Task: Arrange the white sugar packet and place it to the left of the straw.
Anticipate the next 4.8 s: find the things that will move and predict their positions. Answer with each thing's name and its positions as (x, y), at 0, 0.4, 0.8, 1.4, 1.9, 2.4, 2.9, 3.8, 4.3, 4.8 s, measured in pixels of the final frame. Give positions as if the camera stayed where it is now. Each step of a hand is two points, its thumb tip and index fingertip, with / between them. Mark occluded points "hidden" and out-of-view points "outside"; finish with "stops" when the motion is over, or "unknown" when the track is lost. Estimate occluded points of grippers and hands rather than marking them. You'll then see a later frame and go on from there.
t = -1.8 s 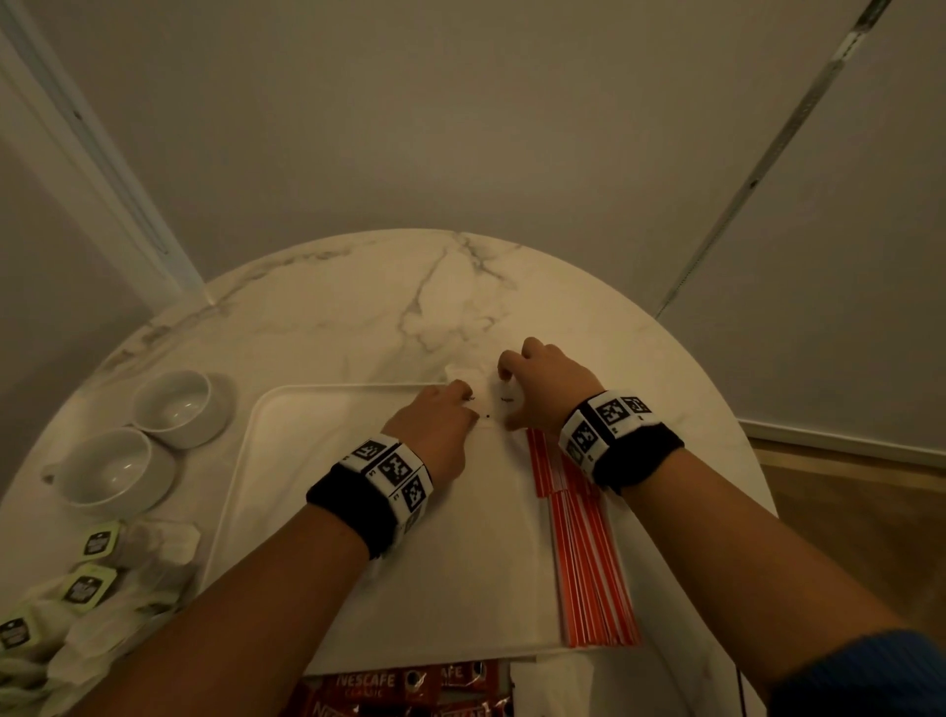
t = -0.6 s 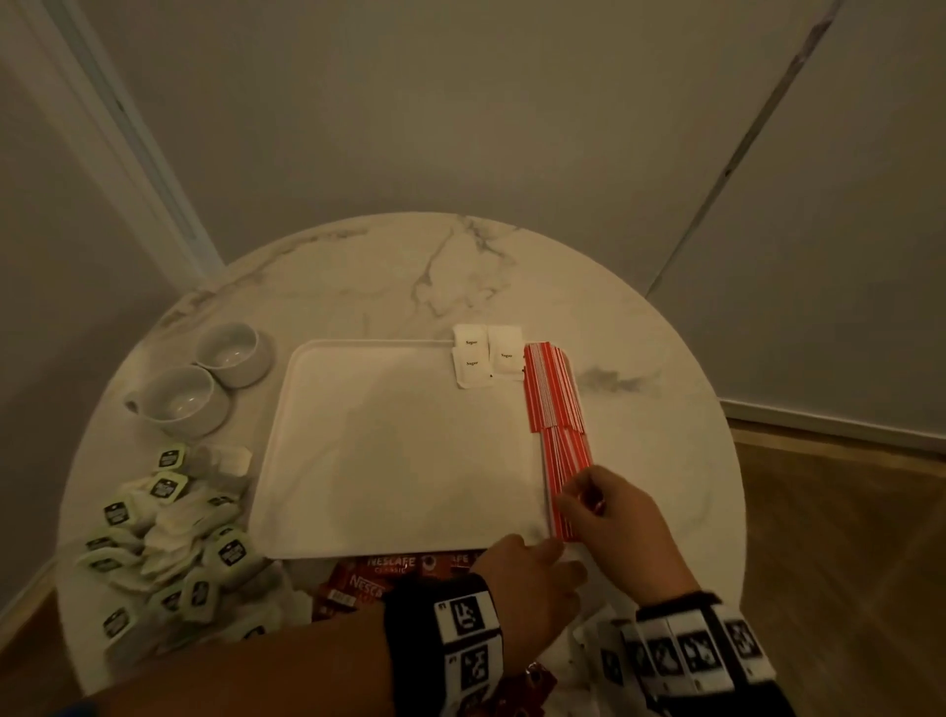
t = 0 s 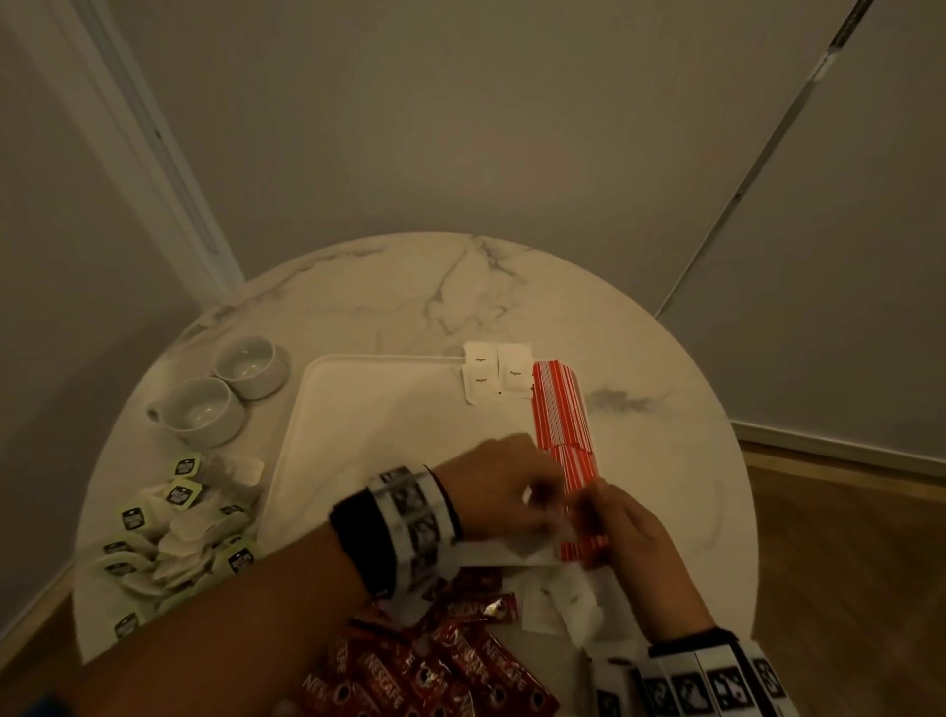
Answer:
white sugar packet: (550, 513) (496, 420) (470, 392) (498, 358) (505, 371) (516, 391) (518, 379) hidden hidden (515, 384)
white sugar packet: hidden hidden hidden (443, 399) (450, 406) (455, 412) (453, 379) (493, 395) (487, 391) (488, 388)
left hand: (568, 518)/(560, 505) (493, 401)/(488, 390) (468, 365)/(459, 374) (476, 348)/(476, 354) (508, 386)/(501, 384) (463, 386)/(461, 380) (464, 387)/(461, 376) (463, 394)/(470, 380) (486, 416)/(481, 388) (479, 400)/(479, 376)
right hand: (592, 483)/(564, 507) (509, 431)/(511, 412) (483, 410)/(489, 369) (518, 373)/(506, 342) (518, 384)/(533, 376) (536, 380)/(526, 376) (539, 360)/(526, 361) (508, 393)/(496, 376) (504, 374)/(511, 363) (513, 411)/(523, 372)

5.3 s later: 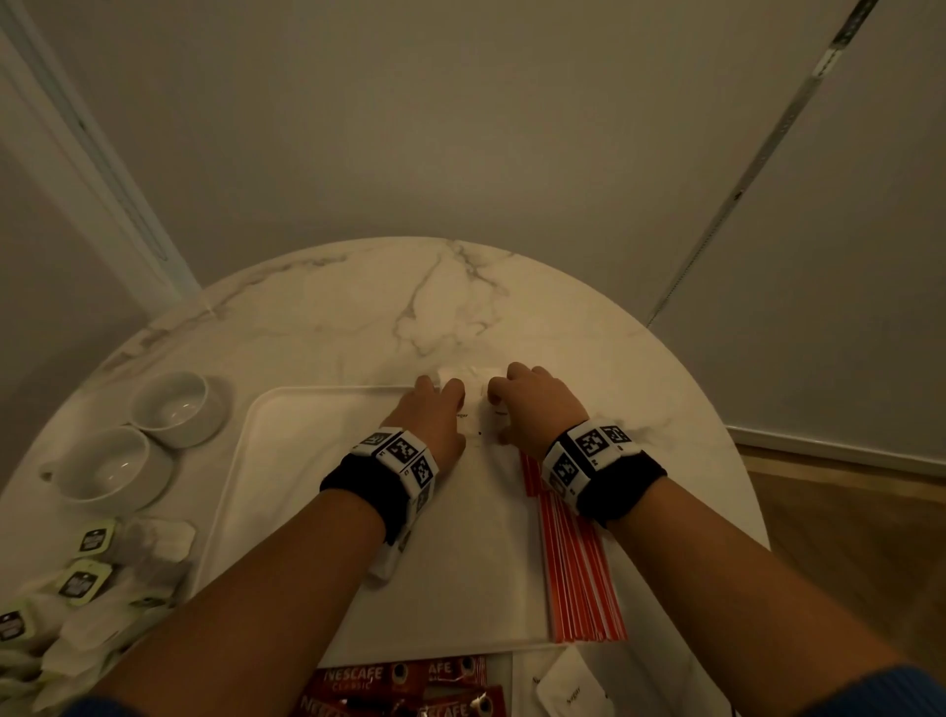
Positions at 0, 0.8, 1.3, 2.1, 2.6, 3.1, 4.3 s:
white sugar packet: (572, 687) (572, 687) (572, 687) (572, 687) (572, 687) (572, 687) (550, 607)
left hand: (462, 434)/(457, 405) (458, 432)/(456, 406) (459, 433)/(456, 405) (463, 431)/(459, 402) (464, 436)/(450, 391) (533, 695)/(530, 640) (548, 634)/(541, 615)
right hand: (503, 432)/(495, 398) (514, 408)/(527, 383) (491, 437)/(498, 392) (502, 422)/(504, 382) (507, 431)/(520, 383) (572, 585)/(586, 588) (554, 629)/(534, 613)

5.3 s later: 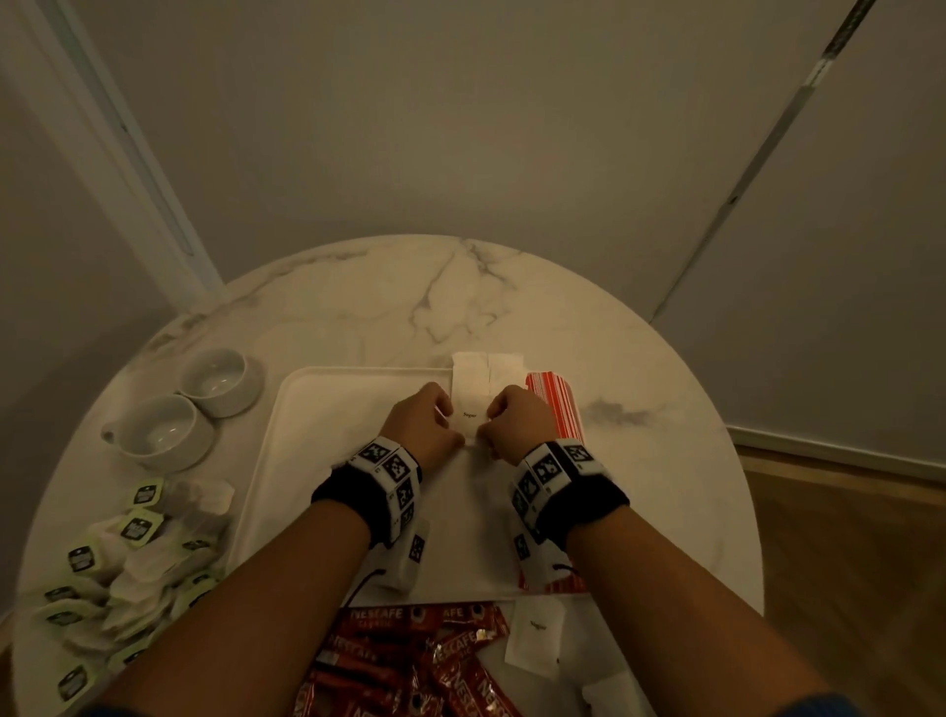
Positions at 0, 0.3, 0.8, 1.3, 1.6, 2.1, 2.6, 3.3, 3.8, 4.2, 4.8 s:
white sugar packet: (535, 634) (535, 634) (535, 634) (535, 634) (535, 634) (535, 634) (535, 634) hidden hidden (557, 575) (457, 448)
white sugar packet: (612, 696) (612, 696) (612, 696) (612, 696) (612, 696) (612, 696) (612, 696) (610, 701) (619, 701) (627, 701) (538, 424)
white sugar packet: hidden hidden hidden hidden hidden hidden hidden outside outside outside (499, 443)
left hand: (462, 437)/(449, 414) (460, 435)/(456, 411) (458, 431)/(454, 413) (475, 433)/(464, 394) (475, 431)/(464, 397) (477, 431)/(466, 398) (485, 436)/(457, 380) (548, 647)/(581, 620) (533, 645)/(574, 629) (556, 594)/(573, 538) (466, 455)/(476, 449)
right hand: (484, 429)/(485, 417) (491, 406)/(487, 410) (519, 403)/(516, 409) (520, 407)/(531, 389) (516, 405)/(529, 382) (524, 391)/(520, 376) (516, 396)/(534, 386) outside/(634, 701) outside outside (520, 442)/(508, 429)

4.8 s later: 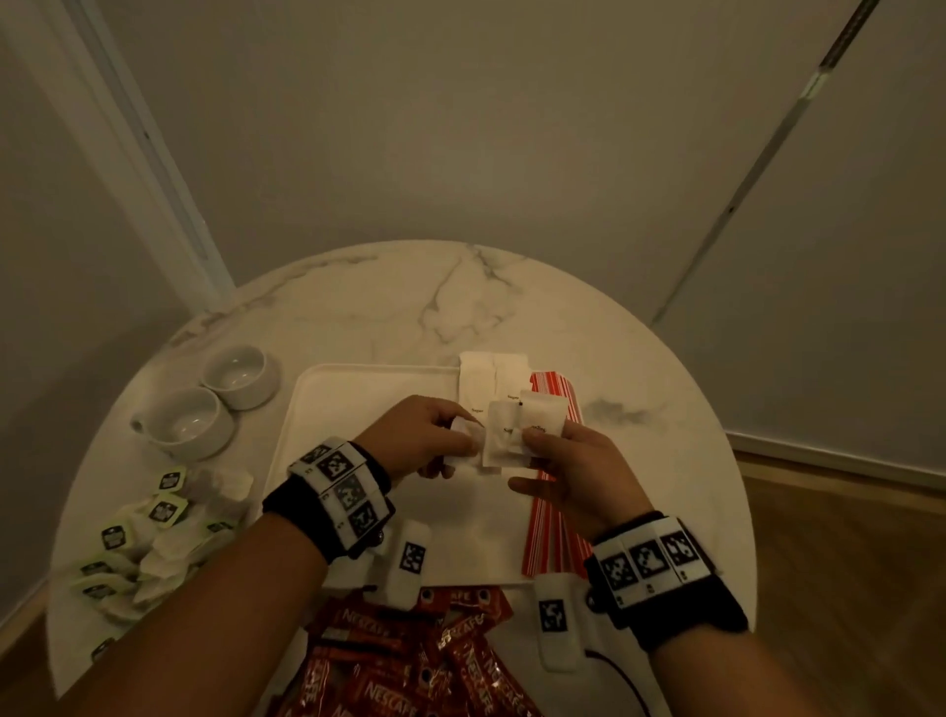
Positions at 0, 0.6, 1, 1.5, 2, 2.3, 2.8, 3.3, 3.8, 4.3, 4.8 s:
white sugar packet: (466, 439) (447, 409) (471, 452) (485, 460) (492, 466) (489, 470) (488, 468) (487, 469) (476, 391) (471, 427) (482, 427)
white sugar packet: (542, 417) (529, 405) (514, 412) (541, 382) (526, 384) (512, 396) (504, 408) (506, 403) hidden hidden hidden
white sugar packet: (506, 435) (479, 409) hidden hidden hidden hidden hidden hidden (495, 403) (519, 424) (512, 424)
left hand: (474, 446)/(484, 440) (450, 401)/(453, 401) (476, 437)/(476, 418) (480, 444)/(480, 465) (493, 444)/(498, 438) (497, 447)/(495, 414) (496, 449)/(494, 413) (496, 447)/(494, 412) (492, 390)/(491, 405) (475, 423)/(464, 399) (477, 444)/(480, 401)
right hand: (525, 433)/(514, 421) (537, 410)/(540, 421) (530, 413)/(536, 398) (564, 381)/(545, 370) (540, 395)/(533, 361) (525, 398)/(522, 386) (513, 413)/(514, 400) (521, 397)/(517, 395) (513, 400)/(509, 394) (537, 418)/(537, 398) (525, 414)/(528, 392)

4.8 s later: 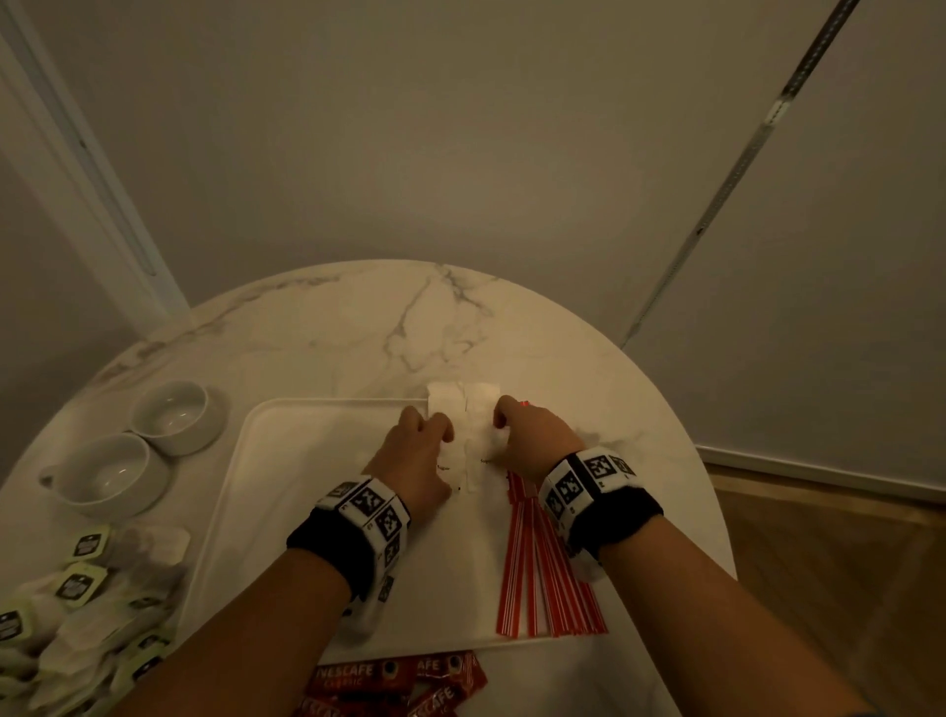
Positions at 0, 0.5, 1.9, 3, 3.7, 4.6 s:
left hand: (446, 486)/(449, 439) (453, 476)/(457, 441) (442, 470)/(456, 427) (503, 549)/(508, 571) (526, 556)/(530, 562) (493, 513)/(494, 502)
right hand: (497, 451)/(500, 426) (483, 474)/(487, 422) (477, 469)/(484, 427) (573, 523)/(580, 526) (560, 585)/(563, 552) (514, 447)/(516, 441)

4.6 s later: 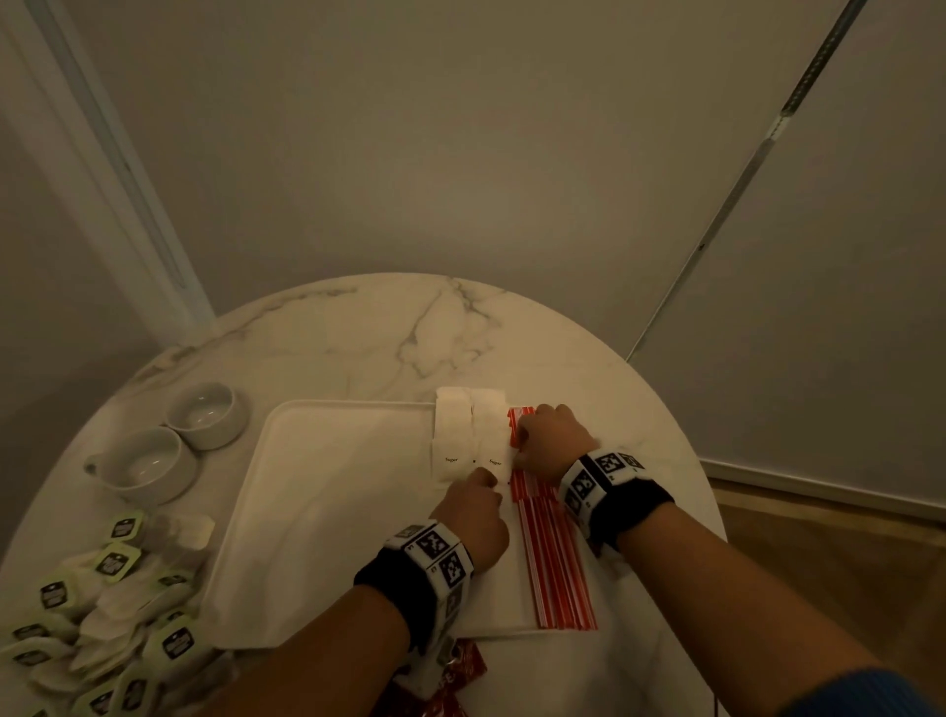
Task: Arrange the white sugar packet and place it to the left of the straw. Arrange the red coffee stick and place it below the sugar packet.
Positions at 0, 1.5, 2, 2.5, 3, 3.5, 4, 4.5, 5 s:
red Nescafe coffee stick: hidden hidden hidden hidden hidden (400, 666) (419, 660) (465, 522) (462, 491)
red Nescafe coffee stick: hidden hidden hidden hidden hidden hidden (394, 627) (407, 494) (414, 466)
left hand: (495, 511)/(497, 501) (459, 482)/(462, 471) (452, 490)/(463, 468) (459, 489)/(462, 463) (441, 519)/(453, 503) (363, 663)/(367, 651) (389, 629)/(384, 623) (460, 513)/(455, 536) (442, 481)/(440, 500)
right hand: (518, 449)/(520, 444) (526, 423)/(528, 424) (490, 479)/(493, 435) (490, 466)/(486, 432) (449, 535)/(445, 508) (424, 691)/(424, 666) (419, 669)/(436, 651) (484, 515)/(474, 500) (482, 490)/(479, 478)

